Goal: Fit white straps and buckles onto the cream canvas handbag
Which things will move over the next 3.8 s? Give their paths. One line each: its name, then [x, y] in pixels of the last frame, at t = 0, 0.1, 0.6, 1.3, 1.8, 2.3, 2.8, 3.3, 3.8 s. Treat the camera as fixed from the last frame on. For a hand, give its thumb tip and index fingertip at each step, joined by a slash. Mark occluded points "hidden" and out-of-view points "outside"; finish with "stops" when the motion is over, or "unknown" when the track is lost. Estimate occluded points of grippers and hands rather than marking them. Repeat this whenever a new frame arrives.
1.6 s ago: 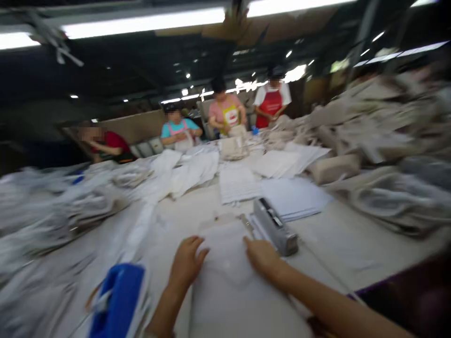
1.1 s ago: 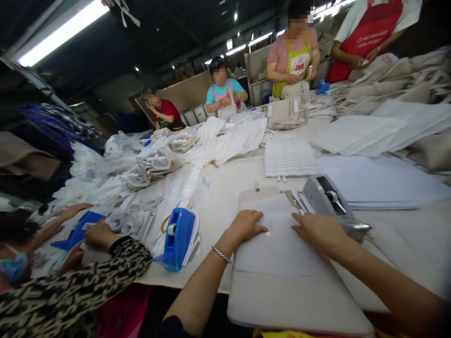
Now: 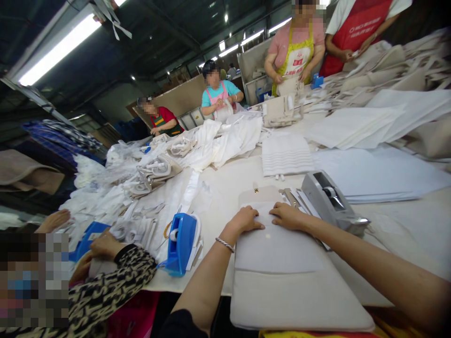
cream canvas handbag: [288, 266] [287, 267] [287, 268] [285, 268] [280, 270] [275, 263] [271, 239] [271, 227] [273, 224]
white protective paper sheet: [278, 241] [278, 242] [278, 244] [276, 247] [275, 253] [270, 255] [271, 243] [274, 236] [278, 239]
left hand: [265, 229]/[259, 216] [265, 230]/[258, 215] [265, 231]/[258, 220] [264, 232]/[254, 216] [260, 227]/[254, 218] [258, 222]/[248, 221] [263, 222]/[258, 221] [263, 221]/[253, 218] [263, 223]/[250, 216]
right hand: [273, 221]/[269, 214] [273, 221]/[269, 213] [273, 223]/[270, 217] [269, 219]/[271, 216] [272, 220]/[274, 217] [273, 223]/[275, 219] [275, 221]/[271, 213] [273, 222]/[275, 212] [275, 220]/[281, 214]

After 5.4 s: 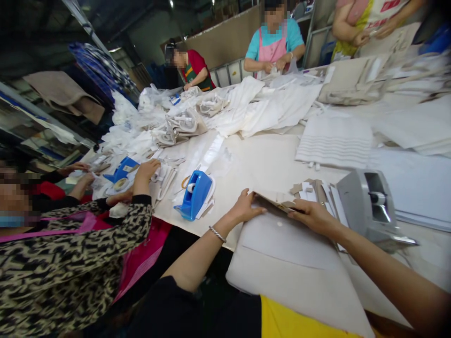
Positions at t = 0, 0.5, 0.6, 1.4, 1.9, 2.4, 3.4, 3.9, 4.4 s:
cream canvas handbag: [290, 258] [295, 262] [295, 260] [296, 262] [302, 264] [310, 267] [311, 257] [309, 258] [305, 256]
white protective paper sheet: [285, 239] [284, 245] [284, 245] [276, 244] [278, 244] [289, 244] [297, 237] [297, 239] [289, 230]
left hand: [268, 211]/[257, 190] [256, 219]/[251, 223] [257, 220]/[251, 224] [254, 228]/[262, 221] [261, 224]/[270, 222] [271, 225]/[276, 220] [270, 220]/[279, 222] stops
right hand: [291, 212]/[288, 214] [291, 223]/[281, 221] [292, 225]/[281, 223] [293, 233]/[277, 221] [285, 246]/[281, 222] [298, 232]/[289, 220] [303, 226]/[296, 219] [305, 230]/[297, 222] [299, 231]/[291, 224]

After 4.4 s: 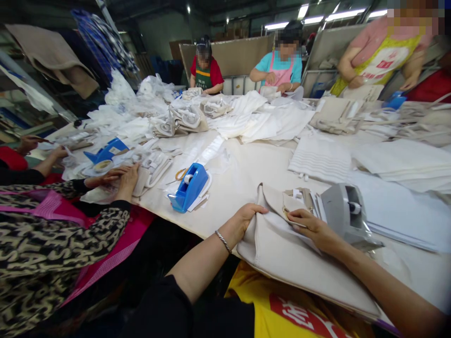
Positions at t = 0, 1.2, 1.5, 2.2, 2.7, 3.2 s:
cream canvas handbag: [296, 249] [317, 231] [320, 231] [287, 205] [315, 210] [298, 199]
white protective paper sheet: [283, 225] [295, 207] [294, 206] hidden hidden hidden
left hand: [266, 214]/[275, 217] [271, 191]/[275, 188] [270, 191]/[276, 190] [316, 194]/[300, 180] [396, 247]/[347, 212] [349, 254]/[328, 203]
right hand: [293, 226]/[284, 220] [310, 197]/[297, 193] [308, 198]/[295, 194] [301, 211]/[281, 183] [320, 212]/[295, 204] [314, 211]/[293, 205]

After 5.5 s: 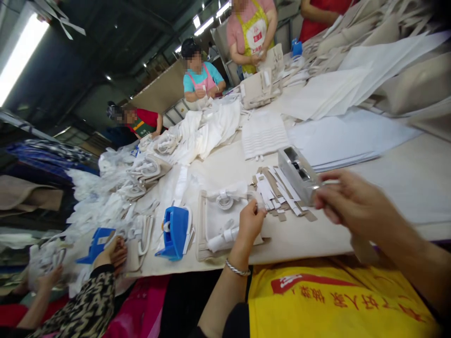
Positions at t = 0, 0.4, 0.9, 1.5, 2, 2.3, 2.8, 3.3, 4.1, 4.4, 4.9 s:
thin cream strap with tag: [337, 202] [284, 217] [273, 210] [255, 203] [258, 201] [258, 200] [259, 199] [261, 198] [277, 197] [281, 197] [283, 196]
left hand: [265, 211]/[266, 209] [255, 210]/[259, 198] [239, 203]/[239, 207] [241, 207]/[240, 204] [249, 203]/[249, 204] [252, 202]/[253, 202] [252, 204]/[257, 200] [255, 200]/[253, 200] [271, 202]/[271, 205] [268, 201]/[268, 205] [274, 204]/[274, 205]
right hand: [304, 203]/[300, 202] [267, 210]/[268, 213] [285, 217]/[282, 217] [265, 211]/[260, 206] [262, 205]/[260, 205] [263, 204]/[265, 208] [263, 208]/[263, 211] [265, 205]/[265, 209] [274, 198]/[278, 199] [279, 197]/[284, 205] [279, 200]/[280, 203]

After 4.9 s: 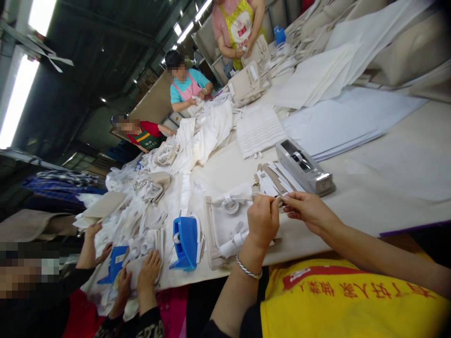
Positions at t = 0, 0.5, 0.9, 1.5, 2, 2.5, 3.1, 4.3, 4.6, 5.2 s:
cream canvas handbag: [235, 225] [235, 225] [235, 225] [235, 225] [235, 225] [235, 225] [235, 225] [234, 227] [232, 216] [231, 215]
thin cream strap with tag: [280, 199] [277, 200] [273, 199] [277, 201] [270, 199] [265, 203] [248, 206] [294, 219] [293, 231] [294, 231]
left hand: [276, 203]/[276, 205] [267, 193]/[266, 196] [264, 194]/[265, 196] [268, 194]/[270, 197] [259, 194]/[260, 198] [252, 197]/[253, 199] [219, 204]/[220, 205] [269, 245]/[272, 238] [266, 241]/[254, 228] [280, 219]/[287, 220]
right hand: [281, 198]/[283, 201] [277, 196]/[280, 198] [276, 197]/[278, 200] [278, 200]/[280, 202] [271, 200]/[270, 199] [271, 202]/[271, 203] [260, 210]/[254, 204] [291, 218]/[293, 226] [288, 230]/[290, 236] [300, 237]/[301, 242]

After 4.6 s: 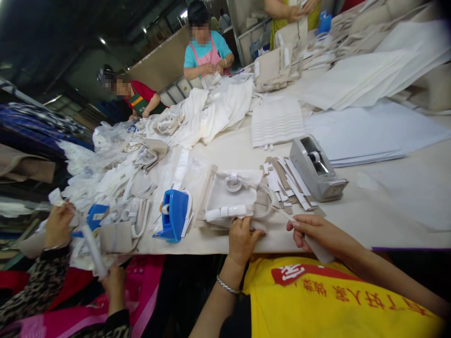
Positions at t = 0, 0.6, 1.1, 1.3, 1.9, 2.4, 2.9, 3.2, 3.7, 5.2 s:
thin cream strap with tag: [296, 225] [295, 227] [297, 236] [300, 239] [303, 231] [304, 238] [306, 240] [302, 242] [307, 244] [306, 243]
small translucent wrapping sheet: [405, 197] [405, 197] [420, 195] [422, 196] [327, 219] [313, 239] [306, 242] [299, 242] [296, 251] [295, 248]
left hand: [261, 230]/[251, 215] [284, 212]/[289, 215] [302, 231]/[303, 233] [305, 236]/[305, 236] [302, 234]/[300, 225] [304, 235]/[298, 230] [295, 240]/[294, 240] [287, 241]/[285, 238] [262, 231]/[280, 230] [274, 236]/[285, 227]
right hand: [292, 224]/[290, 230] [300, 233]/[299, 238] [424, 183]/[449, 183] [430, 186]/[442, 189] [331, 221]/[343, 212] [316, 237]/[309, 233] [311, 239]/[308, 229] [306, 234]/[301, 224] [312, 246]/[311, 237] [314, 240]/[307, 226]

